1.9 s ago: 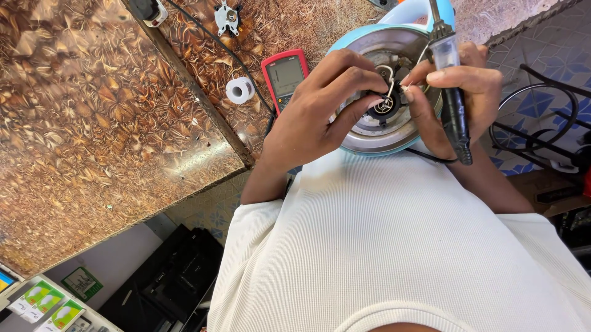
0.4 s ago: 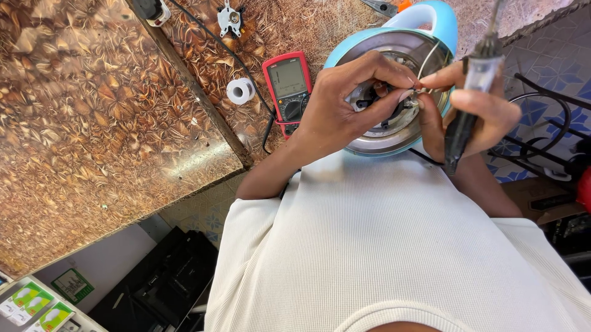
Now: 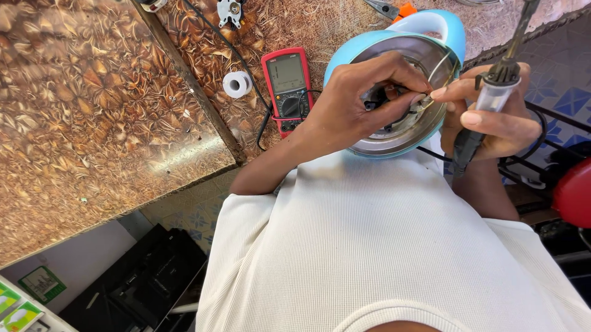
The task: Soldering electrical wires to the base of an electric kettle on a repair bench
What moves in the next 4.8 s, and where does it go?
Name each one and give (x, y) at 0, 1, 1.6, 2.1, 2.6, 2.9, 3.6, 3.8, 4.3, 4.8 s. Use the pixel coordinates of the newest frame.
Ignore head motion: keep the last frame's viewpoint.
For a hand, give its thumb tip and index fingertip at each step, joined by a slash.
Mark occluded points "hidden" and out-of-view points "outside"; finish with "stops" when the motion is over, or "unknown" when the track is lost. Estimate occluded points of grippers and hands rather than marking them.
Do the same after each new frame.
black soldering iron: (492, 94) (481, 86) (481, 88) (473, 81) (501, 92) (477, 113) (474, 98) (476, 101) (475, 97) (477, 102)
left hand: (417, 94)/(426, 92) (418, 91)/(420, 88) (421, 95)/(424, 94) (428, 103)/(426, 104) (425, 101)/(424, 106) (424, 99)/(427, 100) (426, 107)/(430, 97) (423, 104)/(431, 99) (427, 106)/(428, 102) (420, 99)/(426, 101)
right hand: (458, 102)/(473, 113) (444, 94)/(470, 100) (439, 95)/(460, 107) (437, 105)/(458, 95) (455, 97)/(475, 112) (445, 95)/(451, 131) (439, 104)/(454, 115) (438, 104)/(461, 118) (435, 99)/(459, 114) (433, 108)/(458, 118)

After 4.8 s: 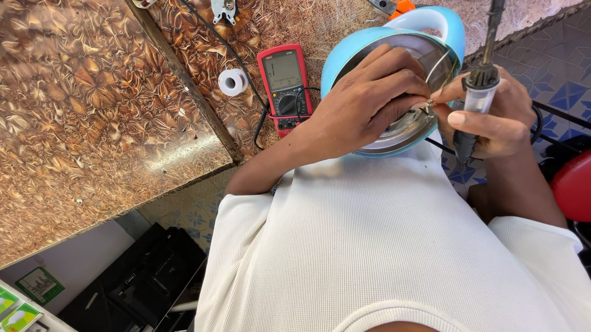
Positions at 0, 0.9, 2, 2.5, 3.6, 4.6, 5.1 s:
black soldering iron: (477, 100) (475, 89) (479, 79) (495, 93) (479, 78) (458, 80) (448, 83)
light blue electric kettle: (391, 85) (392, 86) (387, 86) (382, 91) (391, 84) (402, 82) (403, 83)
left hand: (421, 97)/(426, 99) (414, 107)/(432, 103) (425, 105)/(423, 100) (410, 99)/(417, 100) (415, 99)/(420, 97) (418, 86)/(419, 87) (422, 92)/(430, 84)
right hand: (433, 105)/(458, 116) (450, 105)/(476, 96) (442, 102)/(479, 95) (452, 87)/(470, 114) (435, 106)/(469, 86) (410, 96)/(452, 84) (408, 106)/(437, 86)

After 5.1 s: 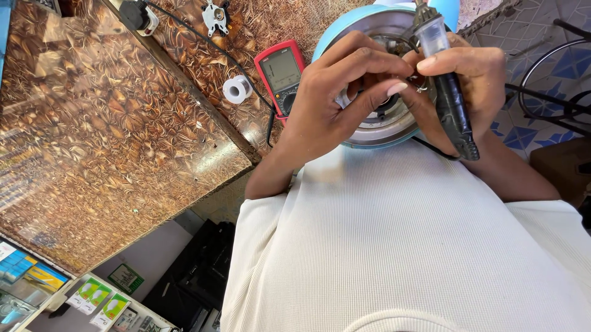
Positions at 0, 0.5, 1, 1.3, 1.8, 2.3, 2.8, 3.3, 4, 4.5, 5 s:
black soldering iron: (440, 60) (447, 58) (457, 58) (459, 55) (465, 53) (471, 52) (465, 48) (456, 42) (464, 42) stops
light blue electric kettle: (383, 71) (383, 73) (384, 72) (382, 73) (382, 72) (382, 75) (374, 75) (368, 78) (374, 79) stops
thin kettle wires: (415, 77) (413, 77) (414, 72) (414, 69) (415, 67) (418, 65) (415, 63) (405, 62) (412, 63) stops
left hand: (397, 82)/(407, 71) (388, 72)/(400, 74) (386, 74)/(402, 71) (388, 77)/(403, 72) (395, 76)/(408, 75) (405, 76)/(412, 66) (403, 83)/(410, 68) (392, 73)/(399, 68) (400, 75)/(410, 75) (402, 74)/(405, 74) (408, 83)/(413, 70)
right hand: (399, 93)/(427, 66) (403, 86)/(434, 66) (409, 80)/(454, 63) (411, 77)/(457, 59) (415, 75)/(464, 62) (419, 72)/(468, 62) (415, 68)/(464, 56) (407, 69)/(452, 58) (411, 69)/(467, 63) (414, 69)/(468, 63) (417, 78)/(465, 63)

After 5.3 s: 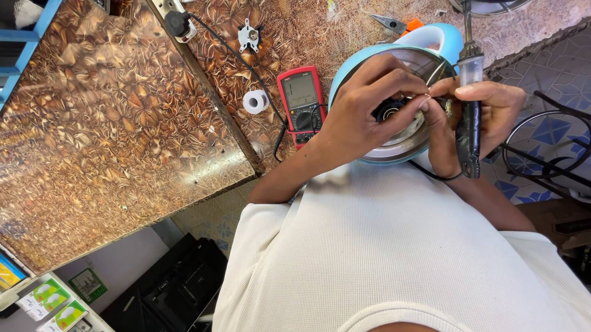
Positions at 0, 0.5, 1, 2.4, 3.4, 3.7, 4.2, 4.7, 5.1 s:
black soldering iron: (470, 79) (475, 76) (496, 81) (488, 88) (491, 91) (486, 93) (478, 88) (486, 86) (490, 86)
thin kettle wires: (429, 90) (431, 90) (435, 94) (435, 102) stops
left hand: (423, 97)/(424, 93) (423, 96)/(431, 93) (428, 95)/(425, 94) (411, 95)/(449, 76) (431, 105)/(443, 95) (433, 105)/(434, 107) (430, 94)/(425, 98) (424, 96)/(433, 98) (430, 97)/(443, 96)
right hand: (429, 101)/(468, 97) (429, 96)/(476, 93) (446, 96)/(490, 92) (458, 103)/(481, 105) (456, 107)/(485, 107) (453, 109)/(482, 108) (447, 105)/(475, 104) (454, 101)/(482, 100) (457, 99)/(482, 101)

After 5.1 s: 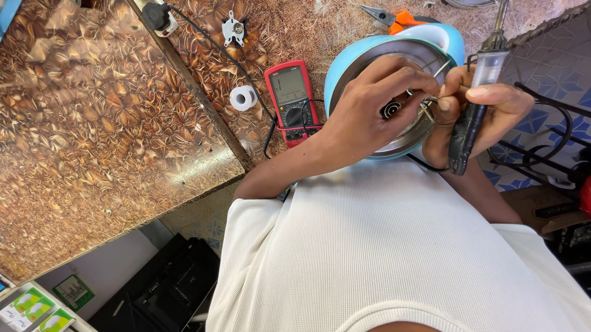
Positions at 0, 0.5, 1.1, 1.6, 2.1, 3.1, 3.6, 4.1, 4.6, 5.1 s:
black soldering iron: (484, 81) (487, 78) (496, 74) (503, 93) (498, 79) (486, 70) (484, 80) (495, 76) (484, 96) (482, 81)
thin kettle wires: (432, 98) (436, 97) (436, 92) (443, 90) (440, 91) (438, 84) (438, 89) (438, 92) (436, 89) (440, 85)
left hand: (423, 92)/(437, 92) (441, 103)/(433, 98) (424, 92)/(435, 90) (428, 89)/(437, 88) (432, 92)/(441, 88) (427, 88)/(437, 89) (428, 90)/(435, 88) (432, 94)/(439, 94) (428, 95)/(429, 92) (432, 89)/(429, 89)
right hand: (452, 95)/(476, 96) (453, 95)/(478, 94) (455, 90)/(488, 89) (460, 100)/(494, 109) (450, 90)/(492, 91) (447, 84)/(479, 80) (441, 97)/(471, 90) (448, 91)/(482, 87) (448, 100)/(470, 110) (447, 95)/(467, 94)

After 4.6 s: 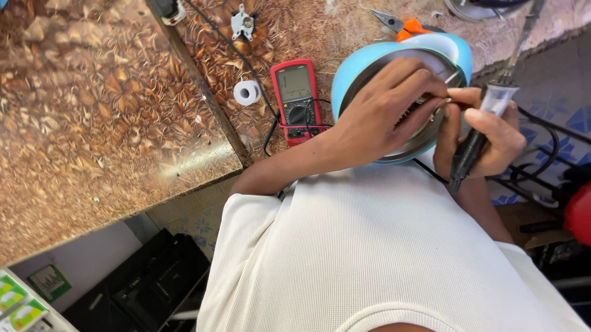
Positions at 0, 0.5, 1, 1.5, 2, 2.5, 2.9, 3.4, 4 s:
black soldering iron: (492, 106) (491, 92) (493, 100) (491, 77) (494, 75) (510, 90) (519, 75) (499, 85) (515, 90)
light blue electric kettle: (400, 98) (400, 99) (386, 109) (390, 96) (388, 98) (393, 95) (392, 98) (394, 99) (384, 96)
thin kettle wires: (447, 96) (450, 92) (451, 98) (453, 88) (449, 95) (454, 92) (462, 88) (471, 83) (438, 95)
left hand: (439, 102)/(440, 98) (444, 95)/(440, 96) (457, 101)/(454, 93) (463, 96)/(445, 90) (453, 92)/(439, 98) (454, 98)/(440, 103) (464, 99)/(457, 98) (465, 105)/(458, 98) (438, 87)/(422, 97)
right hand: (457, 108)/(478, 119) (456, 103)/(476, 104) (466, 104)/(486, 95) (463, 87)/(491, 82) (466, 85)/(489, 75) (475, 89)/(483, 108) (486, 97)/(512, 87) (484, 87)/(506, 91) (466, 89)/(488, 112)

